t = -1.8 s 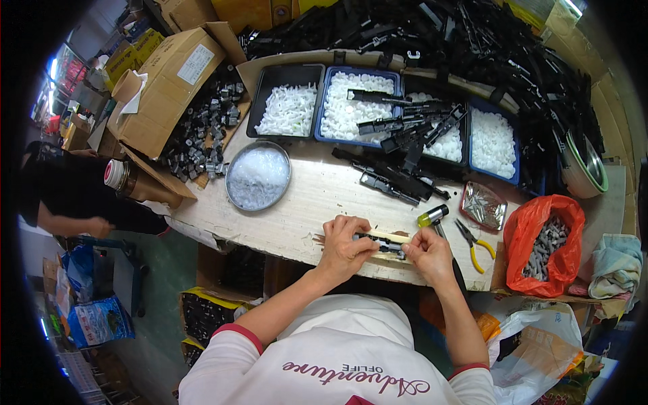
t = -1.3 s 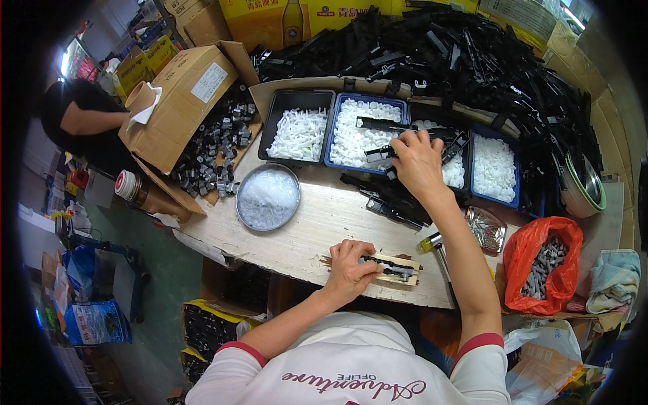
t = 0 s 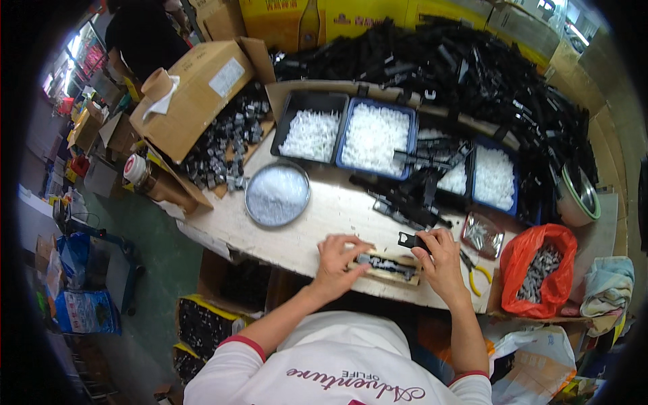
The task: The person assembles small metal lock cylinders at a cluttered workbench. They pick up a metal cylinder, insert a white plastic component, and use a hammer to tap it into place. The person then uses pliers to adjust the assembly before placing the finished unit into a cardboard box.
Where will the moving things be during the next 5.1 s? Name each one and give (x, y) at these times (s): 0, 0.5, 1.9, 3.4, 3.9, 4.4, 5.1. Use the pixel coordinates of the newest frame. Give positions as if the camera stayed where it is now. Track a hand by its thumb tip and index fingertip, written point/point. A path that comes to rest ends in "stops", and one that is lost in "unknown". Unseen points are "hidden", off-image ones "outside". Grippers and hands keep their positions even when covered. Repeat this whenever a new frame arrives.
black plastic cover strip: (421, 242) (375, 261) (386, 266) (390, 267) (369, 255) (351, 280) (348, 275)
black housing with fitted parts: (387, 265) (373, 262) (387, 270) (390, 269) (368, 251) (352, 277) (350, 274)
yellow-tipped hammer: (448, 271) (448, 271) (449, 299) (454, 292) stops
yellow-handled pliers: (474, 270) (474, 270) (474, 270) (474, 270) (468, 268) (407, 282) (390, 285)
left hand: (367, 269)/(369, 253) (346, 267)/(348, 248) (359, 272)/(387, 268) (375, 276)/(387, 251) (369, 240)/(376, 223) (365, 262)/(371, 254) (365, 273)/(366, 258)
right hand: (416, 249)/(420, 235) (373, 270)/(374, 254) (426, 289)/(432, 282) (435, 272)/(441, 264) (468, 272)/(471, 265) (400, 293)/(401, 275) (383, 293)/(393, 288)

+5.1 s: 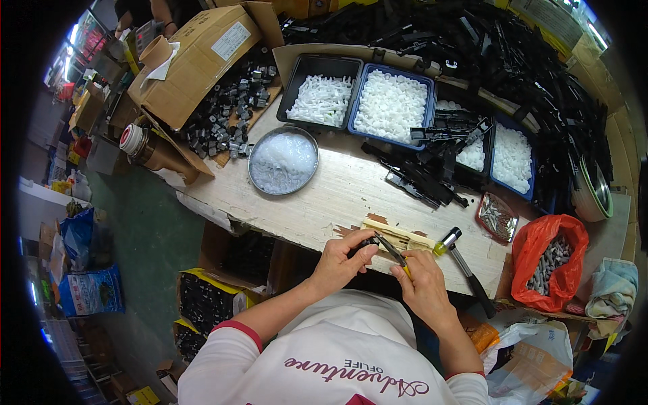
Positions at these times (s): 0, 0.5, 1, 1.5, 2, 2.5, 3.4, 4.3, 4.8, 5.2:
black plastic cover strip: (357, 249) (325, 278) hidden hidden hidden hidden hidden hidden hidden hidden
black housing with fitted parts: (359, 248) (327, 276) hidden hidden hidden hidden hidden hidden hidden hidden
yellow-handled pliers: (402, 262) (378, 266) (496, 248) (495, 251) (493, 253) stops
long black plastic housing: hidden hidden hidden hidden (447, 126) (407, 243) (406, 243) stops
small grey metal latch block: hidden hidden hidden (232, 157) (238, 187) (272, 208) (383, 235) (372, 233) stops
small grey metal block: hidden hidden hidden (243, 151) (233, 173) stops
left hand: (375, 249)/(377, 232) (339, 253)/(350, 259) (239, 173)/(233, 169) (234, 161)/(231, 147) (244, 191)/(240, 180) (282, 213)/(279, 202) (376, 240)/(382, 228) (376, 203)/(370, 197) (376, 132)/(373, 127) (375, 132)/(374, 130)
right hand: (393, 271)/(404, 266) (378, 276)/(386, 266) (488, 255)/(494, 258) (474, 206)/(475, 197) (443, 139)/(438, 129) (399, 257)/(389, 239) (392, 242)/(390, 234) (468, 224)/(470, 219) (492, 218)/(494, 214) (497, 216)/(498, 211)

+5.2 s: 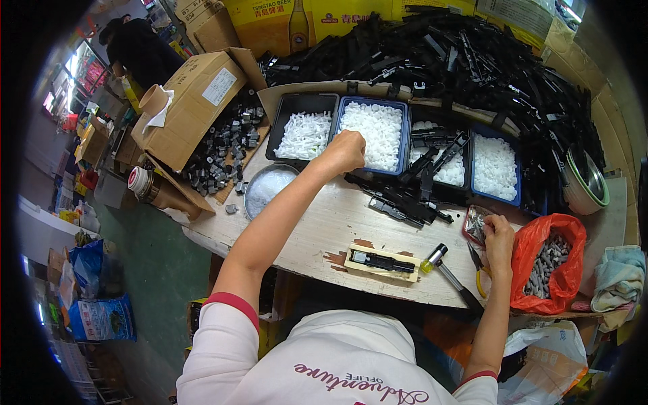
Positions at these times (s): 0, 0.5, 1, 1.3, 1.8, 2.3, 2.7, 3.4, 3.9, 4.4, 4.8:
small white plastic gear: hidden (357, 157) (384, 249) (383, 251) (376, 246) (375, 250) (373, 259) hidden hidden hidden hidden
small white plastic gear: hidden hidden hidden hidden hidden hidden hidden hidden hidden (438, 206) (408, 251)
thin metal pin: hidden hidden (394, 246) (387, 243) (379, 242) (377, 251) hidden hidden hidden hidden hidden
left hand: (357, 161)/(356, 159) (358, 162)/(356, 164) (381, 252)/(384, 241) (381, 252)/(384, 238) (374, 251)/(378, 238) (370, 255)/(373, 242) (367, 260)/(372, 248) (455, 178)/(455, 177) (450, 172)/(451, 168) (437, 204)/(438, 205) (403, 253)/(412, 246)
right hand: (488, 226)/(488, 221) (487, 224)/(487, 220) (397, 246)/(397, 241) (390, 245)/(391, 239) (386, 245)/(387, 238) (380, 252)/(383, 250) (382, 263)/(377, 257) (484, 226)/(486, 221) (480, 228)/(482, 223) (469, 229)/(468, 225) (419, 247)/(422, 245)

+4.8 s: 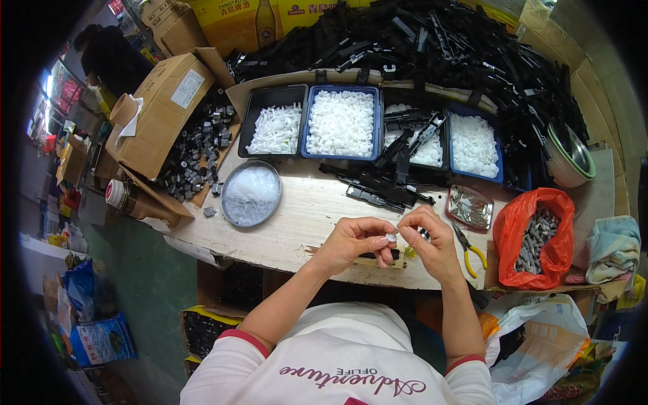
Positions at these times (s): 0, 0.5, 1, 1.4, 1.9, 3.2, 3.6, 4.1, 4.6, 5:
small white plastic gear: (391, 237) (379, 236) (363, 251) hidden hidden hidden hidden hidden hidden hidden
small white plastic gear: hidden hidden hidden hidden hidden (428, 197) (400, 214) (388, 226) (373, 241) (368, 250)
thin metal pin: (397, 232) (379, 234) hidden hidden hidden hidden hidden hidden hidden hidden
thin metal pin: hidden hidden hidden hidden hidden (444, 207) (407, 213) (389, 224) (373, 241) hidden
left hand: (385, 240)/(395, 232) (371, 236)/(376, 232) (361, 262)/(363, 245) (359, 259)/(361, 247) (468, 172)/(466, 166) (420, 190)/(428, 188) (391, 211)/(398, 206) (380, 229)/(384, 224) (364, 243)/(366, 236) (361, 257)/(360, 252)
right hand: (402, 231)/(405, 230) (385, 242)/(386, 237) (371, 256)/(371, 253) (398, 247)/(396, 241) (457, 211)/(460, 206) (450, 214)/(452, 208) (412, 216)/(414, 210) (397, 228)/(393, 218) (381, 247)/(381, 242) (376, 255)/(375, 250)

